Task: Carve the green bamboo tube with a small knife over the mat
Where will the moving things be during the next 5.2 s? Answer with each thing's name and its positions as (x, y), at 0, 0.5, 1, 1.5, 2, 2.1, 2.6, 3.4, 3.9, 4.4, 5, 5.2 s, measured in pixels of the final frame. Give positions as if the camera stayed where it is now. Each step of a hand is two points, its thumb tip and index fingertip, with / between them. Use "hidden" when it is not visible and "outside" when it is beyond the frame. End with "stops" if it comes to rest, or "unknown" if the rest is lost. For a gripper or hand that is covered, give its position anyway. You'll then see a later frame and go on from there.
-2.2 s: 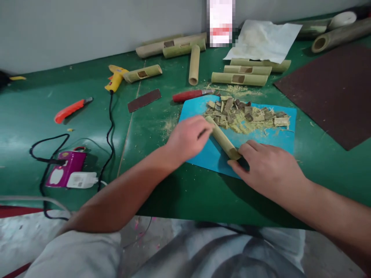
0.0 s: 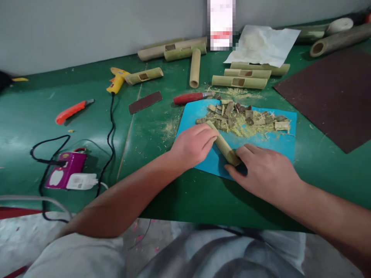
left hand: (214, 134)/(217, 133) (211, 132)/(215, 130) (221, 148)/(218, 151) (224, 154)/(223, 157) (225, 156)/(222, 160) (223, 152)/(222, 155) (224, 152)/(222, 157) (223, 153)/(222, 155) (227, 161)/(222, 167) (222, 154)/(221, 157) (219, 149)/(218, 152) (215, 144)/(216, 145)

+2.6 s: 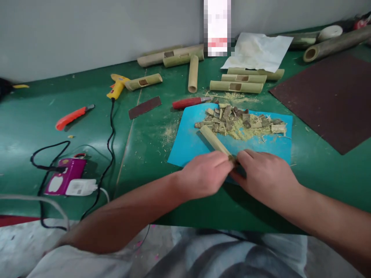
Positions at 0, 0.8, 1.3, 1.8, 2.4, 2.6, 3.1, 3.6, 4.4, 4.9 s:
dark red sandpaper strip: (145, 107) (145, 107) (145, 107) (145, 107) (145, 107) (145, 107) (145, 107) (145, 107) (150, 103) (149, 100)
tiny worn sandpaper scrap: hidden hidden hidden hidden hidden hidden hidden (210, 136) (214, 153) (214, 153)
left hand: (222, 155)/(221, 160) (221, 156)/(220, 158) (226, 164)/(220, 170) (220, 157)/(220, 160) (217, 152)/(217, 155) (213, 147)/(214, 148) (216, 149)/(217, 152) (206, 136)/(212, 135) (157, 110)/(150, 95) (145, 100)/(148, 103)
right hand: (233, 165)/(240, 168) (232, 166)/(241, 168) (232, 166)/(240, 168) (231, 166)/(241, 168) (231, 168)/(240, 168) (229, 167)/(240, 168) (231, 166)/(241, 168) (233, 163)/(243, 167) (236, 158)/(241, 153) (237, 156)/(241, 151)

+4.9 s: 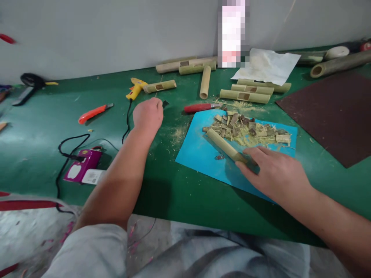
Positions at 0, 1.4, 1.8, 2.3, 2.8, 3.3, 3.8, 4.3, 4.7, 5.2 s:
green bamboo tube: (228, 148) (219, 137) stops
dark red sandpaper strip: (164, 104) (237, 134) (234, 133) (236, 126) (243, 125) (240, 129) (234, 126) (239, 128) stops
left hand: (161, 103)/(163, 107) (232, 170)/(238, 153) (234, 158)/(232, 146) (231, 154)/(231, 154) (238, 158)/(229, 136) (236, 152)/(226, 165) (232, 146)/(221, 161) (232, 149)/(220, 165) (234, 154)/(222, 165) (232, 158)/(222, 168)
right hand: (241, 161)/(246, 157) (256, 164)/(252, 166) (241, 157)/(243, 147) (239, 160)/(244, 156) (244, 152)/(256, 136) (242, 152)/(251, 130) (238, 152)/(247, 139) (234, 157)/(249, 165) stops

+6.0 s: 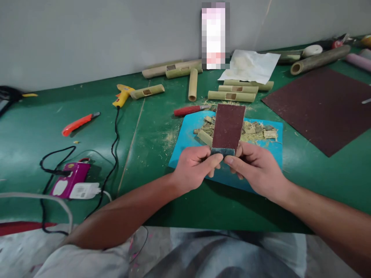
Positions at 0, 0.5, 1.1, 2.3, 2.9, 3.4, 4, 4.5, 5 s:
dark red sandpaper strip: (228, 129) (228, 128) (228, 128) (232, 133) (243, 131) (229, 138) (239, 136) (240, 136) (246, 129)
left hand: (221, 155)/(212, 172) (218, 154)/(210, 171) (221, 154)/(214, 169) (224, 159)/(211, 172) (227, 153)/(218, 159) (223, 157)/(218, 165) (232, 165)/(226, 173) (230, 164)/(225, 171) (223, 151)/(222, 156)
right hand: (224, 158)/(239, 167) (226, 156)/(239, 169) (227, 152)/(239, 167) (229, 150)/(239, 167) (239, 141)/(246, 163) (233, 142)/(238, 160) (228, 149)/(232, 162) (227, 148)/(234, 161) (231, 146)/(236, 154)

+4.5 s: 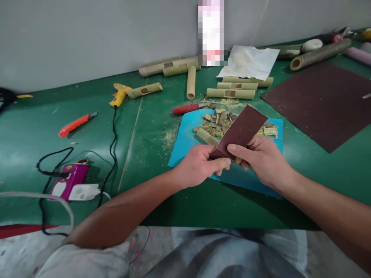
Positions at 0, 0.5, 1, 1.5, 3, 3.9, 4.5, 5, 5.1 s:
green bamboo tube: (212, 141) (212, 141) (218, 145) (219, 147) (225, 147) (228, 150) (226, 150) (224, 154) (224, 154)
dark red sandpaper strip: (241, 134) (246, 126) (153, 96) (149, 109) stops
small dark red sandpaper piece: hidden (206, 145) (131, 104) (179, 127) (195, 147) (199, 154) (198, 149) (201, 153) (201, 153)
left hand: (230, 162)/(225, 170) (223, 149)/(222, 154) (149, 100)/(149, 107) (185, 125)/(186, 125) (203, 143)/(209, 143) (206, 151)/(212, 152) (207, 150)/(207, 147) (208, 156)/(207, 152) (208, 157)/(206, 152)
right hand: (227, 146)/(234, 159) (231, 144)/(236, 152) (227, 154)/(234, 150) (226, 158)/(234, 157) (229, 153)/(223, 140) (231, 154)/(221, 149) (227, 153)/(220, 149) (224, 157)/(217, 154) (224, 158)/(217, 154)

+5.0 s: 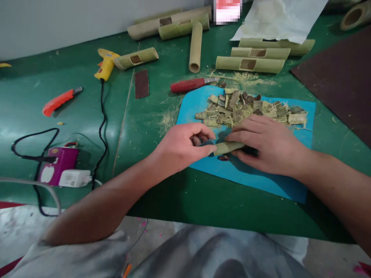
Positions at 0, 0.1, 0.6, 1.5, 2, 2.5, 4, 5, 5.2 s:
small dark red sandpaper piece: (205, 143) (205, 143) (205, 143) (201, 157) (206, 146) (205, 150) (213, 145) (210, 147) (209, 148)
left hand: (214, 147)/(213, 142) (214, 148)/(212, 142) (215, 146)/(211, 145) (209, 157)/(216, 152) (205, 154)/(215, 150) (206, 152)/(211, 149) (207, 150)/(219, 145) (207, 151)/(217, 149) (207, 156)/(216, 151)

